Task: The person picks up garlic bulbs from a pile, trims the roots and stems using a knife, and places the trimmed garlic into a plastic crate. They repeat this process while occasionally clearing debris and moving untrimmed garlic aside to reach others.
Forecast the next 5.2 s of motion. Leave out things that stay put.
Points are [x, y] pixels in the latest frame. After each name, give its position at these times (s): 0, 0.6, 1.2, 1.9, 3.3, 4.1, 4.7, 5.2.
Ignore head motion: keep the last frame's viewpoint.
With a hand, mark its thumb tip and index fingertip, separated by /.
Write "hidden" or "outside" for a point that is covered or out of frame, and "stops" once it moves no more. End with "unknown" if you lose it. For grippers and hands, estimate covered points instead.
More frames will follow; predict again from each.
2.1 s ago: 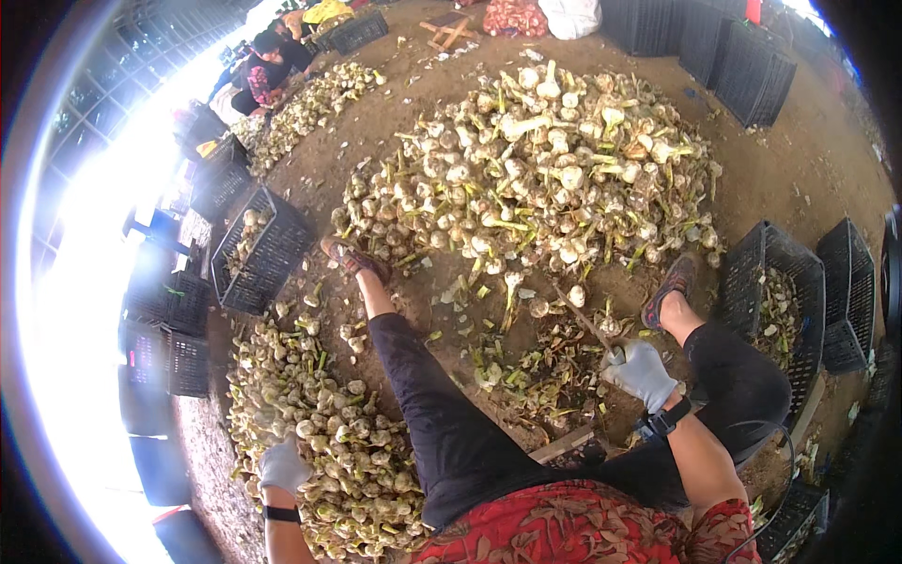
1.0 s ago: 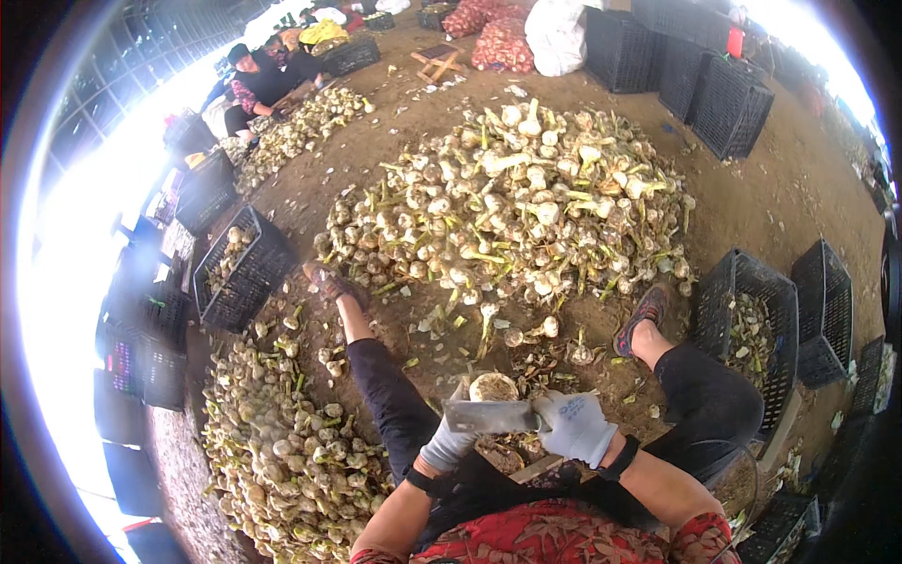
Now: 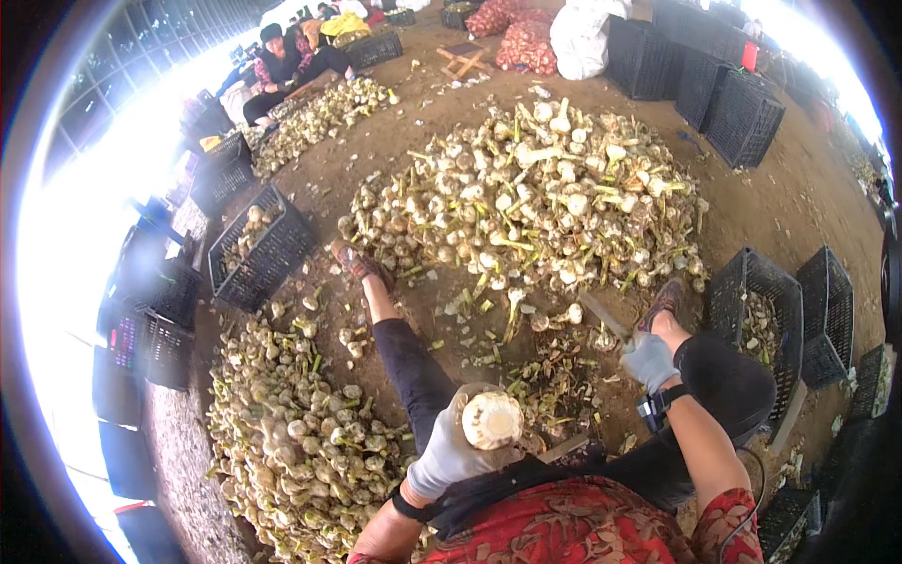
broad steel knife with wooden handle: [610, 321] [585, 371] [681, 291] [557, 364] [541, 398] [574, 390] [631, 310] [589, 317]
garlic bulb with stem: [540, 321] [540, 321] [540, 321] [541, 349] [522, 379] [511, 400] hidden hidden
garlic bulb with stem: [574, 313] [574, 313] [574, 313] [574, 313] [574, 313] [574, 313] [574, 313] [552, 339]
left hand: [525, 461]/[498, 393] [477, 441]/[495, 419] [533, 335]/[524, 317] [540, 363]/[540, 354] [531, 391]/[528, 377] [493, 432]/[506, 421] [512, 343]/[499, 340] [567, 347]/[544, 332]
right hand: [625, 355]/[632, 353] [609, 388]/[613, 383] [656, 332]/[658, 324] [593, 375]/[592, 367] [577, 401]/[576, 391] [598, 404]/[601, 399] [616, 346]/[619, 340] [606, 349]/[605, 341]

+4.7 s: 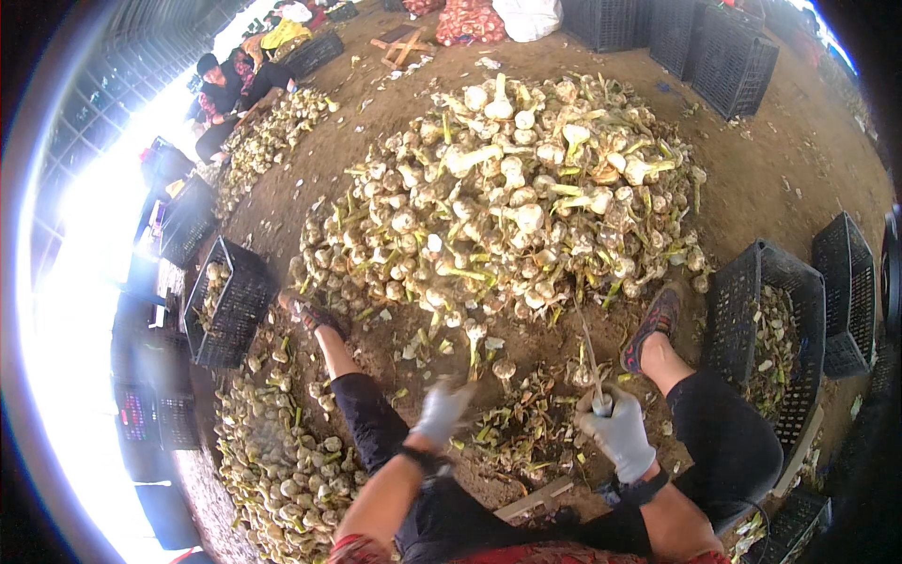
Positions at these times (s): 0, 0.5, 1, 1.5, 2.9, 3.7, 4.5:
broad steel knife with wooden handle: [592, 364] [537, 377] [473, 485] [482, 482] [545, 366] [460, 410] [477, 482]
garlic bulb with stem: [503, 369] [503, 390] [474, 449] [460, 474] hidden hidden hidden
garlic bulb with stem: [581, 374] [581, 374] [581, 374] [581, 374] hidden [486, 407] [482, 435]
left hand: [462, 393]/[451, 384] [523, 396]/[497, 375] [448, 437]/[482, 444] [486, 494]/[477, 483] [312, 549]/[289, 538] [476, 483]/[455, 433] [445, 501]/[452, 477]
right hand: [572, 416]/[577, 405] [560, 418]/[560, 404] [517, 490]/[513, 479] [514, 484]/[514, 474] [565, 385]/[572, 375] [479, 469]/[491, 442] [500, 487]/[507, 473]

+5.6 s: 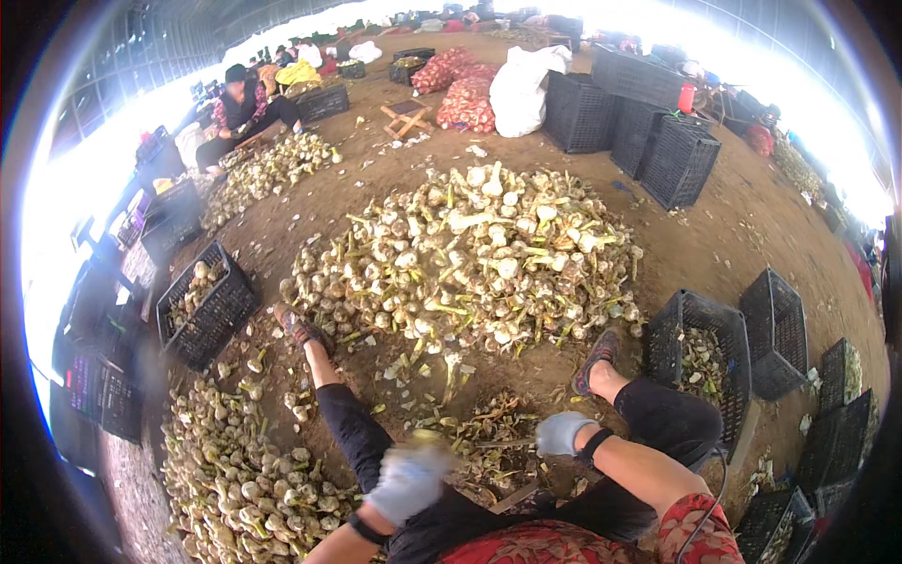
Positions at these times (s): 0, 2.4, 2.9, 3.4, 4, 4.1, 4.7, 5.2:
broad steel knife with wooden handle: [516, 443] [500, 320] [587, 284] [508, 353] [571, 307] [563, 319] [620, 319] [568, 306]
heap of untrimmed garlic: [476, 261] [494, 273] [500, 273] [505, 278] [500, 271] [496, 280] [497, 282] [481, 283]
left hand: [426, 471]/[437, 458] [443, 377]/[438, 351] [518, 306]/[507, 284] [464, 395]/[457, 374] [526, 341]/[524, 316] [510, 361]/[513, 335] [477, 320]/[463, 288] [462, 388]/[447, 358]
right hand: [545, 447]/[549, 443] [501, 347]/[500, 334] [579, 303]/[582, 308] [505, 379]/[503, 381] [559, 323]/[563, 326] [550, 339]/[557, 336] [602, 338]/[607, 337] [556, 330]/[552, 328]

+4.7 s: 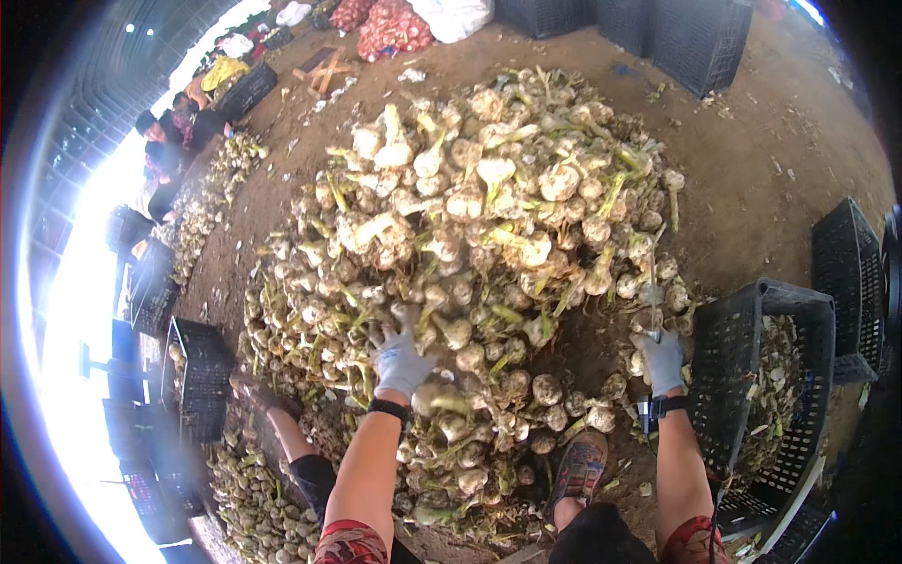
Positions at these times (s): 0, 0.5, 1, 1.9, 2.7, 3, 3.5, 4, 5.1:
broad steel knife with wooden handle: [655, 303] [554, 349] hidden [511, 495] outside outside outside outside [492, 494]
garlic bulb with stem: hidden hidden hidden [431, 456] [424, 549] outside outside outside outside
heap of untrimmed garlic: [465, 268] [430, 294] [415, 312] stops
left hand: [435, 355]/[407, 311] [430, 457]/[407, 418] [502, 545]/[501, 521] [442, 468]/[410, 451] [404, 541]/[426, 542] [395, 556]/[430, 556] outside outside outside/[235, 557]
right hand: [629, 342]/[637, 331] [534, 400]/[533, 379] unknown

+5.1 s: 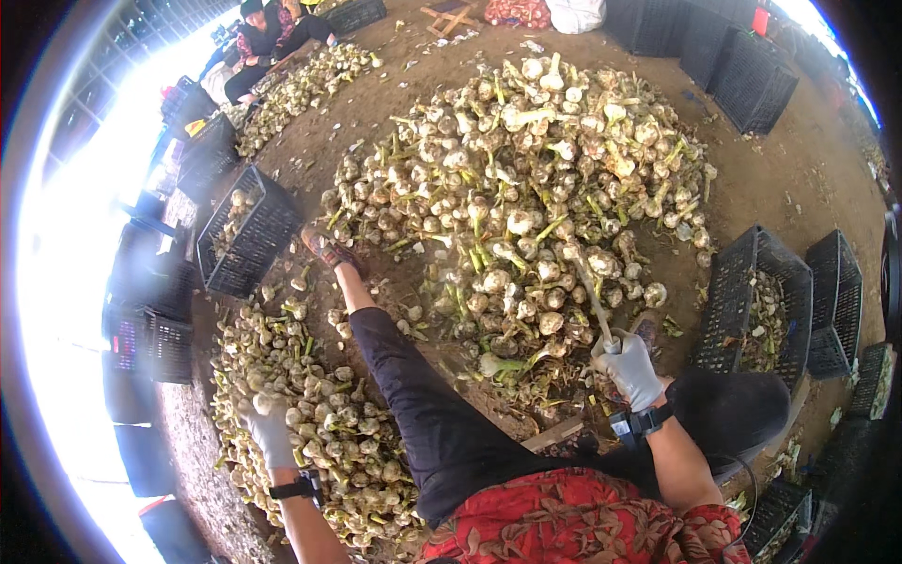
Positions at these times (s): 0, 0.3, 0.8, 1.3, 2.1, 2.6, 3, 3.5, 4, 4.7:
broad steel knife with wooden handle: [595, 303] [586, 324] hidden hidden [499, 417] [574, 315] [487, 421] [499, 381] [597, 326] [566, 298]
garlic bulb with thick green stem: [490, 364] [487, 359] hidden hidden [508, 392] [483, 420] [486, 401] [479, 413] [270, 406] hidden
left hand: [282, 398]/[253, 386] [483, 367]/[481, 361] [520, 326]/[514, 317] [534, 341]/[536, 321] [497, 381]/[516, 377] [512, 429]/[488, 385] [489, 406]/[491, 378] [500, 431]/[519, 410] [311, 408]/[289, 390] [472, 352]/[459, 345]
right hand: [595, 361]/[597, 352] [578, 355]/[574, 348] [570, 340]/[564, 337] [556, 372]/[552, 365] [545, 421]/[546, 405] [597, 354]/[599, 346] [534, 419]/[532, 401] [546, 401]/[537, 384] [598, 373]/[602, 369] [572, 339]/[572, 338]

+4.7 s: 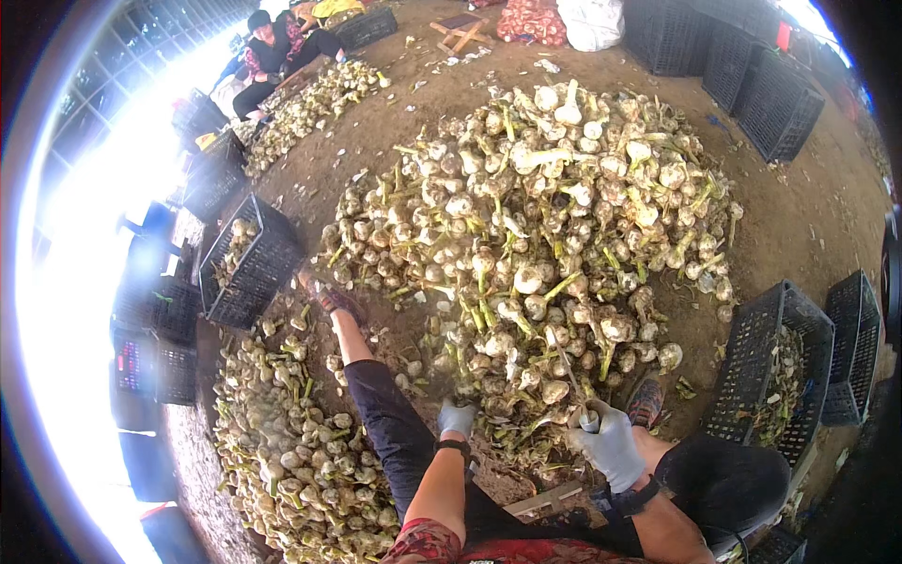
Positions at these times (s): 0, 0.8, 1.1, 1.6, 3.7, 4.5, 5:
broad steel knife with wooden handle: [572, 378] [533, 440] [534, 440] [489, 484] [498, 464] [613, 367] [556, 387]
muddy garlic bulb: [461, 399] [517, 466] [507, 466] [498, 458] [502, 488] hidden hidden
garlic bulb with stem: hidden hidden hidden hidden [485, 417] [501, 345] [520, 379]
left hand: [475, 406]/[462, 396] [527, 489]/[519, 449] [519, 489]/[522, 453] [510, 484]/[517, 458] [504, 507]/[528, 493] [484, 359]/[498, 331] [528, 400]/[514, 358]
right hand: [574, 423]/[575, 420] [539, 495]/[544, 481] [542, 498]/[545, 484] [540, 495]/[539, 487] [544, 494]/[535, 472] [597, 422]/[600, 407] [570, 435]/[575, 417]

